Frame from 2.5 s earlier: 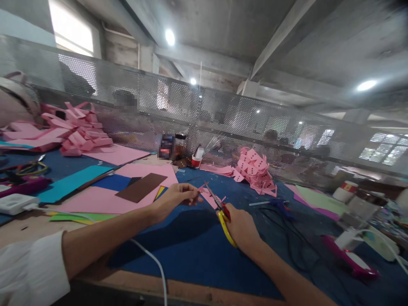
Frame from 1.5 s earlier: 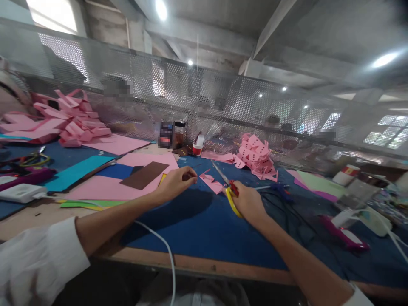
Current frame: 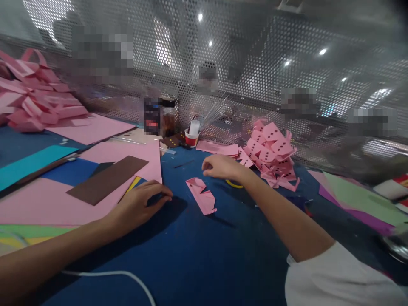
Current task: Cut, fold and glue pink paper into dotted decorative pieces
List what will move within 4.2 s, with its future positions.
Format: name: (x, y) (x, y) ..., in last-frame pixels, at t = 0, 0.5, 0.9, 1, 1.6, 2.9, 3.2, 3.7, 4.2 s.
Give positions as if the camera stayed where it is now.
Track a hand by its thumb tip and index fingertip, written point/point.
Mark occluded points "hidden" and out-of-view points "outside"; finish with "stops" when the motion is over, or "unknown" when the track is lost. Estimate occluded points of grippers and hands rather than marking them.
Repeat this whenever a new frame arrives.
folded pink paper piece: (202, 196) (204, 199) (204, 200) (204, 191) (207, 171) (204, 173) (204, 173) (205, 171) (188, 194)
left hand: (170, 198)/(173, 198) (168, 197)/(173, 200) (167, 199)/(172, 201) (167, 197)/(172, 198) (167, 196)/(172, 196) (165, 192)/(171, 191) (166, 192)/(170, 190) (165, 193)/(171, 192) (164, 191)/(167, 169)
right hand: (207, 173)/(205, 170) (200, 194)/(207, 184) (200, 192)/(203, 184) (199, 184)/(202, 177) (203, 165)/(204, 162) (207, 207)/(204, 206) (212, 199)/(209, 194) (217, 183)/(213, 175) (211, 191)/(205, 183)

